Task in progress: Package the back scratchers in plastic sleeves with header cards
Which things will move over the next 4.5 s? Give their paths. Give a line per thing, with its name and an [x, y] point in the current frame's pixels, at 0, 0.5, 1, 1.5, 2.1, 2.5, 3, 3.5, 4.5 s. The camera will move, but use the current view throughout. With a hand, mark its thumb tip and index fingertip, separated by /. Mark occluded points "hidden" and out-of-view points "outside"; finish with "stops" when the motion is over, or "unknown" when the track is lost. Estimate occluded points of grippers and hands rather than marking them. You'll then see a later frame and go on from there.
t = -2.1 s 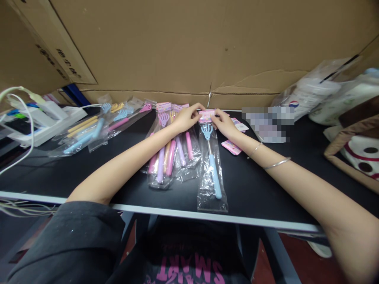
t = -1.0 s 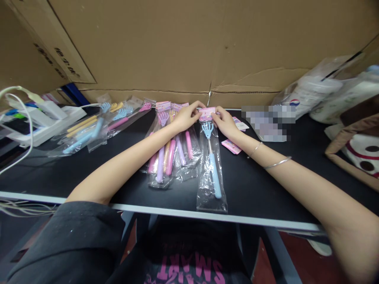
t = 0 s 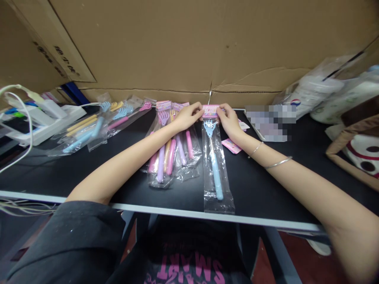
blue back scratcher in sleeve with pink header card: [214, 159] [214, 160] [213, 162] [216, 164] [217, 167] [218, 165] [219, 165] [219, 168] [214, 166]
left hand: [204, 111]/[202, 115] [203, 111]/[203, 113] [200, 113]/[203, 111] stops
right hand: [213, 105]/[216, 112] [213, 107]/[217, 114] [211, 112]/[215, 117] [211, 114]/[212, 115] [210, 117]/[210, 118] [211, 116]/[210, 117] [213, 114]/[211, 118] unknown

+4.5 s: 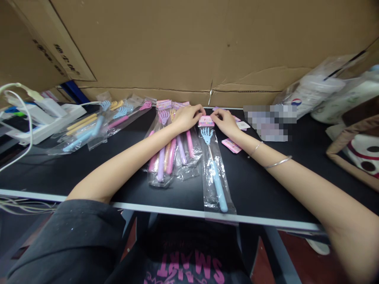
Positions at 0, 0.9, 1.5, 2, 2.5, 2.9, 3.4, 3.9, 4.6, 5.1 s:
blue back scratcher in sleeve with pink header card: [214, 166] [213, 165] [215, 162] [216, 160] [220, 160] [198, 155] [178, 134] [167, 130] stops
left hand: [200, 114]/[204, 115] [200, 117]/[204, 116] [201, 116]/[205, 114] [206, 117]/[205, 113] [208, 123]/[206, 111] [193, 118]/[193, 108] [163, 103]/[164, 98] [163, 103]/[156, 97] [150, 90]/[146, 86] [119, 118]/[116, 113]
right hand: [211, 116]/[211, 119] [213, 115]/[213, 118] [213, 112]/[216, 115] [215, 109]/[218, 113] [213, 110]/[216, 112] [210, 109]/[215, 112] [207, 113]/[212, 115] [206, 114]/[209, 118] [206, 118]/[208, 121] [207, 120]/[207, 122]

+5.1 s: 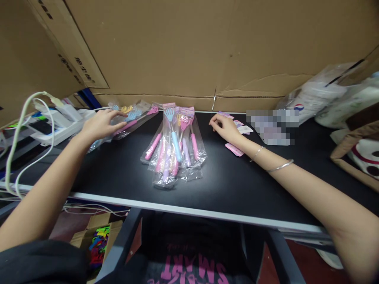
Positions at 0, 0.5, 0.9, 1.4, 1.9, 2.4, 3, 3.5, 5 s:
blue back scratcher in clear sleeve: [114, 110] [114, 110] [110, 123] [122, 96] [203, 129] [217, 147] [218, 149] [225, 147] [211, 163]
left hand: [128, 122]/[125, 117] [120, 136]/[110, 121] [108, 129]/[108, 125] [108, 108]/[107, 99] [198, 139]/[199, 135] [222, 168]/[216, 157] [208, 142]/[210, 135] [210, 143]/[216, 132] [205, 140]/[208, 138]
right hand: [211, 124]/[211, 126] [213, 120]/[212, 123] [212, 122]/[212, 124] [215, 117]/[215, 121] [220, 116]/[220, 119] [222, 113]/[220, 118] [218, 117]/[216, 119] [217, 115]/[213, 119] [223, 119]/[220, 120]

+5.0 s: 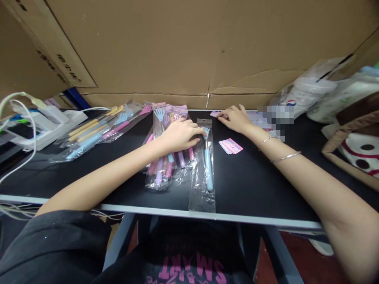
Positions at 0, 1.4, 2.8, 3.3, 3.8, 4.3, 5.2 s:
blue back scratcher in clear sleeve: [206, 162] [211, 165] stops
pink header card with white back: [217, 114] [215, 111] [215, 106] [208, 112] [210, 112] [209, 112] [212, 110]
left hand: [199, 138]/[203, 136] [203, 125]/[205, 119] [201, 110]/[204, 108] [201, 106]/[205, 106] [210, 111]/[209, 107] [206, 113]/[207, 107] [207, 114]/[205, 114]
right hand: [218, 117]/[215, 118] [220, 106]/[216, 111] [217, 107]/[213, 106] [212, 110]/[209, 111] [213, 109]/[214, 112] [209, 113]/[214, 112] [208, 113]/[207, 109]

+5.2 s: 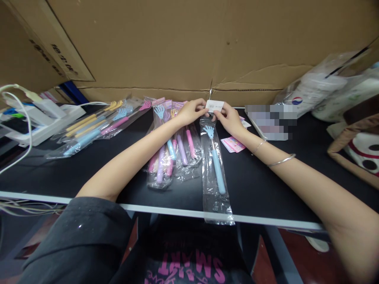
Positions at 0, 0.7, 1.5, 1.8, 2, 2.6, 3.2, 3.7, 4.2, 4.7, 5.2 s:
pink header card with white back: [214, 106] [213, 107] [211, 108] [211, 109] [210, 108] [209, 112] [209, 113] stops
left hand: [209, 110]/[207, 110] [207, 111]/[207, 108] [207, 110]/[206, 109] [205, 111]/[207, 107] [205, 111]/[207, 108] [203, 110]/[206, 108] [202, 114]/[205, 104] [202, 108]/[206, 106] [202, 105]/[205, 107] stops
right hand: [210, 110]/[209, 106] [211, 108]/[210, 109] [212, 107]/[214, 113] [210, 109]/[215, 113] [210, 110]/[215, 113] [213, 112]/[215, 112] [213, 114]/[213, 106] [214, 115]/[210, 110] [211, 114]/[210, 110] [210, 117]/[207, 109] [212, 117]/[207, 111]

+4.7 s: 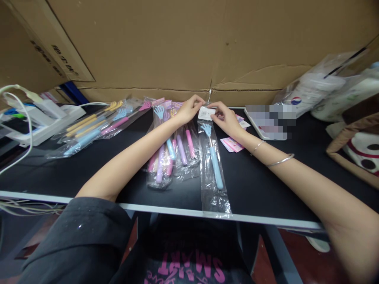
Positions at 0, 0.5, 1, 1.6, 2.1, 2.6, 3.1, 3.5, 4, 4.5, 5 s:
left hand: [201, 104]/[203, 105] [202, 104]/[203, 104] [201, 104]/[204, 104] [201, 104]/[203, 103] [201, 109]/[204, 102] [200, 111]/[206, 104] [200, 112]/[206, 104] [200, 112]/[207, 106] [199, 112]/[207, 107] [200, 114]/[204, 108] [199, 115]/[205, 107]
right hand: [210, 117]/[207, 109] [211, 117]/[206, 111] [209, 117]/[208, 111] [208, 115]/[212, 106] [209, 115]/[212, 109] [211, 116]/[214, 111] stops

